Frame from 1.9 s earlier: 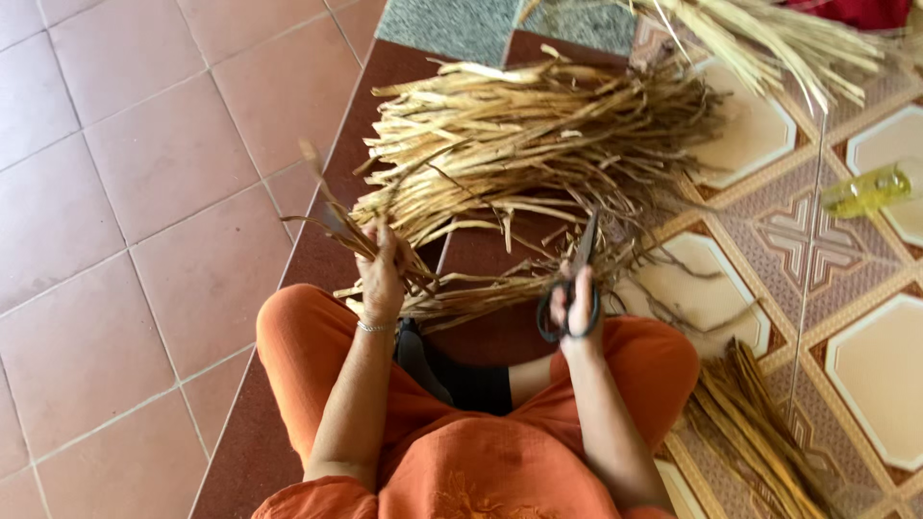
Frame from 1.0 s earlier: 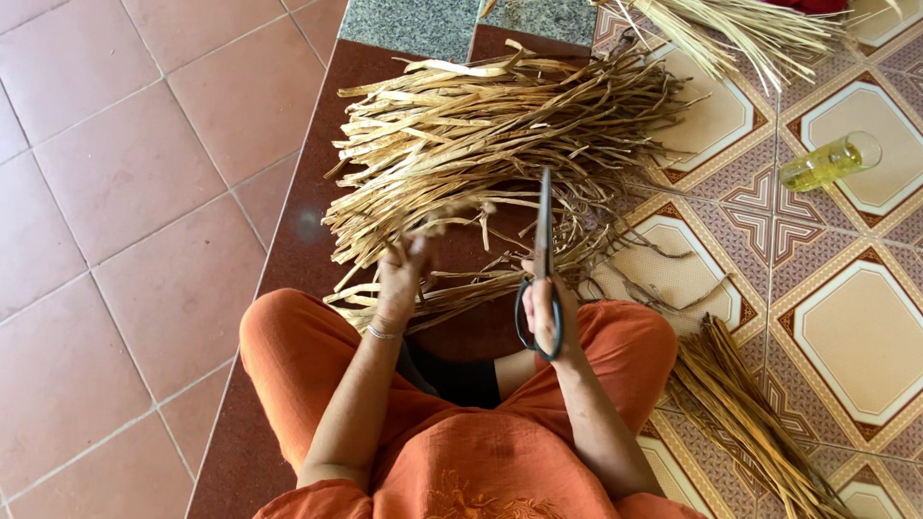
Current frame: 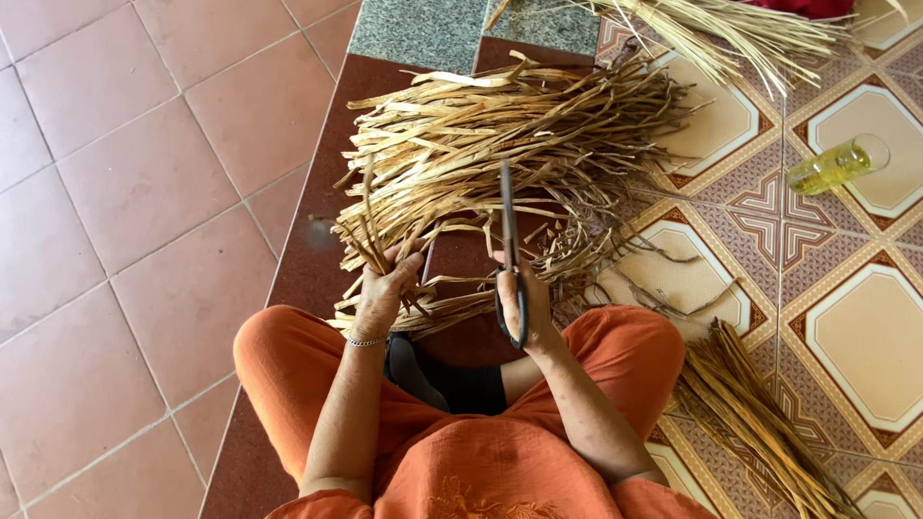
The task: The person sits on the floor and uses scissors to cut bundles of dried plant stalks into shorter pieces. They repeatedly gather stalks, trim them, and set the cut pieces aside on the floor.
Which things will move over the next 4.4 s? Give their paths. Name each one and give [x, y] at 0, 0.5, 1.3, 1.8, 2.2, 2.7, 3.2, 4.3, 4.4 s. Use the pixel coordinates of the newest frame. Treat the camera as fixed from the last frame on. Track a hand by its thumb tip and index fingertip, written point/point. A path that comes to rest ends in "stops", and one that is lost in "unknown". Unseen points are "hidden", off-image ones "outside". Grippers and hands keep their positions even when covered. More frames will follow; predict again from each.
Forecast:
black-handled scissors: [511, 259] [488, 306] [626, 289] [629, 302] [596, 313] [575, 294] [548, 283] [650, 299] [649, 302]
bundle of dried stalks: [384, 262] [371, 261] [483, 228] [498, 271] [464, 209] [386, 204] [431, 216] [519, 280] [514, 267]
left hand: [419, 255]/[423, 246] [393, 244]/[406, 239] [492, 245]/[494, 246] [511, 274]/[503, 264] [483, 215]/[490, 209] [410, 197]/[414, 201] [453, 226]/[459, 227] [541, 294]/[525, 285] [530, 273]/[519, 267]
right hand: [503, 274]/[495, 251] [506, 306]/[472, 295] [639, 299]/[608, 278] [636, 312]/[608, 294] [597, 328]/[578, 307] [590, 282]/[552, 294] [553, 301]/[542, 272] [663, 312]/[633, 289] [657, 316]/[630, 292]

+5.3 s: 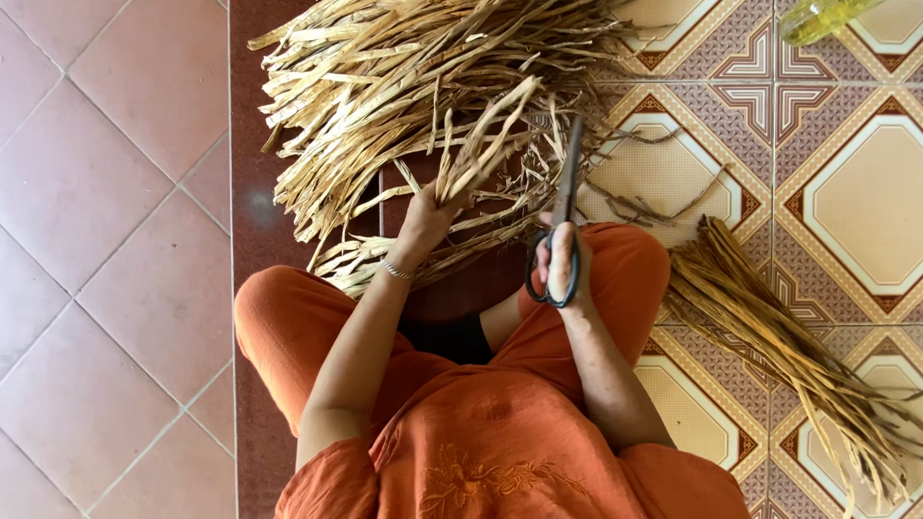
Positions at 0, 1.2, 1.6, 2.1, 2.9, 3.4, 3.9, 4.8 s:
black-handled scissors: [562, 216] [495, 258] [523, 197] [609, 218] [531, 240] [531, 189] [527, 205] [543, 223]
bundle of dried stalks: [447, 190] [368, 173] [383, 175] [466, 178] [399, 171] [401, 179] [463, 189] [462, 194]
left hand: [465, 194]/[466, 198] [398, 169]/[400, 176] [416, 193]/[416, 196] [470, 182]/[467, 186] [425, 175]/[432, 178] [425, 200]/[431, 198] [483, 191]/[491, 194] [489, 192]/[489, 191]
right hand: [568, 226]/[541, 216] [509, 265]/[482, 248] [547, 200]/[499, 200] [619, 234]/[586, 210] [561, 242]/[511, 240] [542, 201]/[511, 191] [512, 216]/[528, 192] [550, 234]/[529, 231]

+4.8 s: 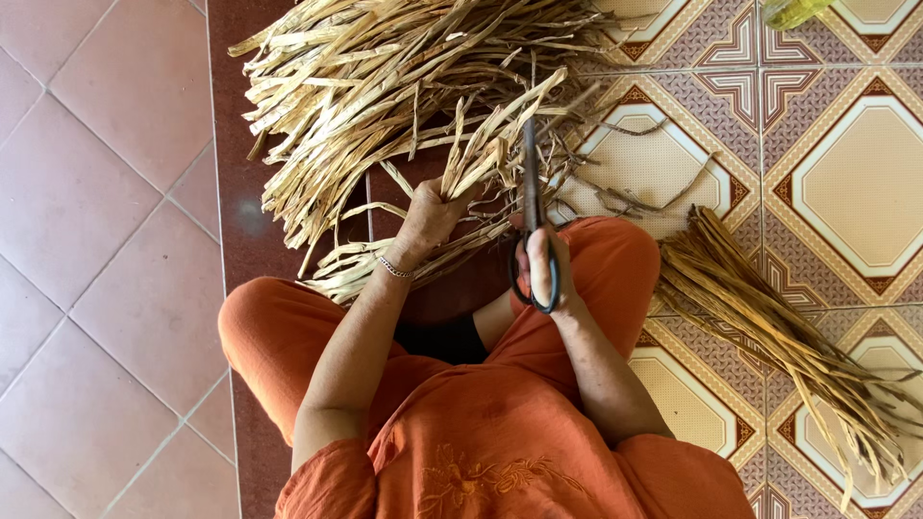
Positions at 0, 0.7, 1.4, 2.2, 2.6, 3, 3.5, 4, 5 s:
black-handled scissors: [534, 219] [639, 220] [500, 251] [506, 219] [510, 231] [509, 230] [515, 236] [575, 216] [535, 242]
bundle of dried stalks: [450, 193] [472, 227] [388, 184] [402, 193] [400, 193] [401, 191] [392, 189] [422, 197] [395, 183]
left hand: [477, 190]/[478, 188] [483, 230]/[480, 224] [415, 183]/[419, 178] [434, 203]/[433, 198] [434, 202]/[435, 196] [433, 201]/[432, 199] [426, 199]/[423, 193] [459, 213]/[452, 193] [428, 186]/[428, 179]
right hand: [540, 231]/[520, 227] [653, 231]/[619, 203] [507, 274]/[492, 247] [509, 237]/[486, 221] [512, 245]/[490, 239] [507, 255]/[493, 224] [510, 264]/[507, 225] [579, 230]/[548, 242] [535, 264]/[525, 237]

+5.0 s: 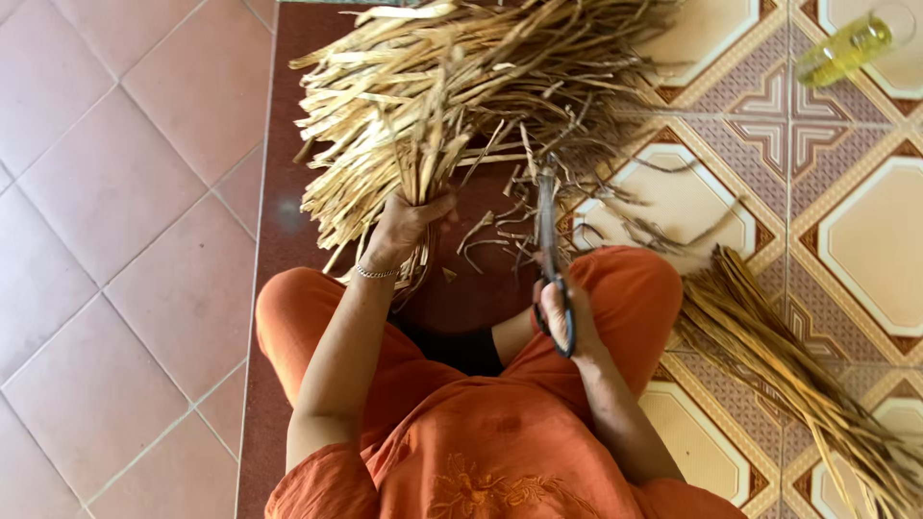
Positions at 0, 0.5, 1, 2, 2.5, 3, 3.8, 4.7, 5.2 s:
black-handled scissors: [549, 262] [496, 260] [513, 256] [521, 258] [523, 256] [544, 248] [528, 233] [518, 223] [521, 210]
bundle of dried stalks: [421, 193] [408, 208] [424, 207] [420, 206] [429, 206] [434, 198] [438, 189] [347, 160] [177, 150]
left hand: [452, 199]/[453, 193] [439, 213]/[438, 203] [458, 220]/[461, 217] [455, 216]/[456, 205] [463, 224]/[464, 216] [458, 207]/[454, 197] [451, 196]/[437, 185] [376, 146]/[376, 147] [197, 54]/[199, 102]
right hand: [548, 284]/[540, 257] [486, 284]/[494, 244] [505, 278]/[506, 246] [516, 281]/[514, 254] [521, 272]/[510, 266] [524, 267]/[543, 232] [501, 257]/[542, 212] [508, 242]/[524, 227] [504, 238]/[536, 193]

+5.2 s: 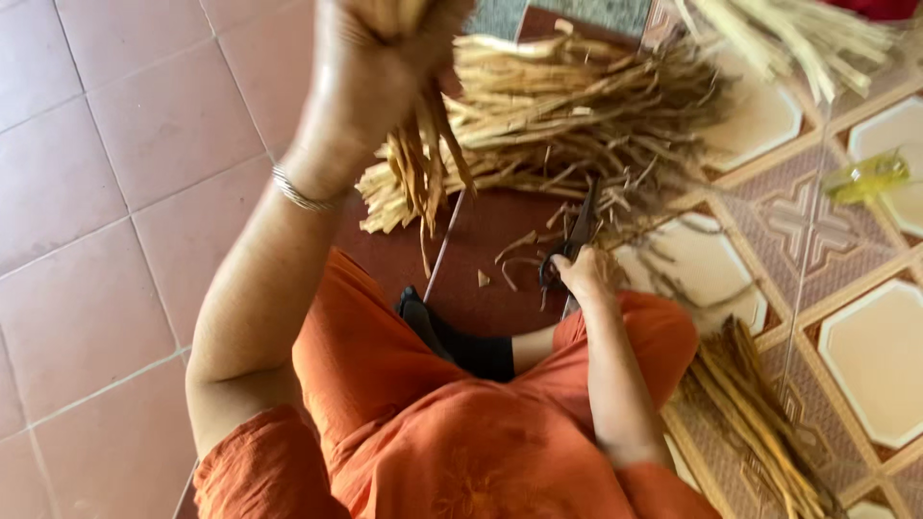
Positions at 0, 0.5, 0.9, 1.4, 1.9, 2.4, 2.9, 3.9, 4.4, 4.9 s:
bundle of dried stalks: [404, 72] [599, 170] [645, 147] [627, 132] [607, 129] [621, 140] [557, 131] [459, 205] [514, 208] [486, 196]
right hand: [549, 264]/[588, 232] [515, 186]/[546, 132] [565, 171]/[575, 152] [588, 161]/[595, 138] [520, 217]/[545, 159] [544, 200]/[558, 166] [507, 206]/[517, 188] [551, 172]/[543, 172] [521, 196]/[525, 184] [531, 192]/[543, 179]

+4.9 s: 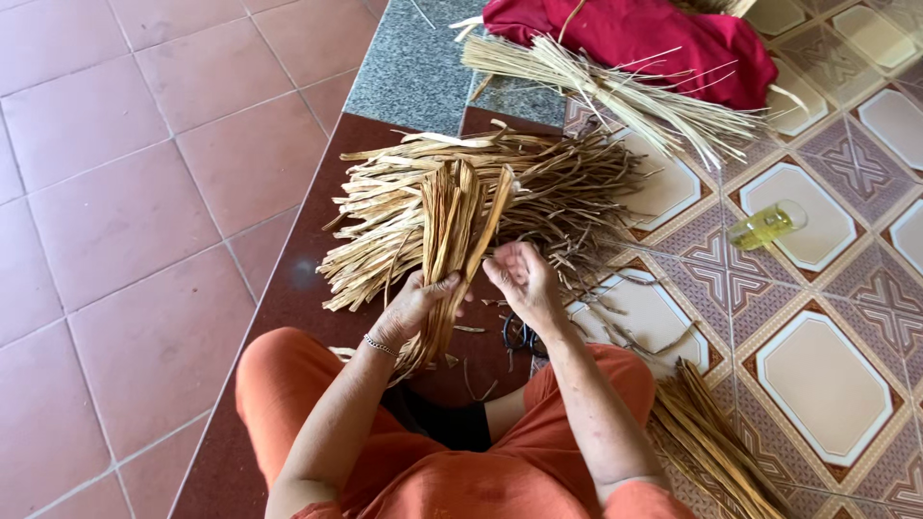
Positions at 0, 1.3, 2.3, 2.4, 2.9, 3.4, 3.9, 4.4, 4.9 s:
black-handled scissors: [522, 324] [522, 324] [559, 296] [556, 306] [523, 308] [530, 307] [545, 318] [540, 331] [544, 332]
bundle of dried stalks: [444, 271] [452, 282] [429, 271] [427, 272] [437, 283] [449, 289] [458, 292] [471, 299] [469, 298]
left hand: [456, 278]/[463, 280] [477, 286]/[480, 282] [443, 281]/[449, 273] [446, 280]/[452, 273] [460, 296]/[461, 287] [467, 309]/[470, 298] [479, 304]/[479, 302] [485, 308]/[488, 298] [490, 314]/[493, 302]
right hand: [484, 264]/[492, 252] [560, 186]/[527, 167] [549, 304]/[561, 300] [553, 314]/[547, 315] [533, 334]/[512, 300] [525, 330]/[517, 296] [533, 336]/[528, 316] [531, 361]/[530, 321] [536, 356]/[532, 323]

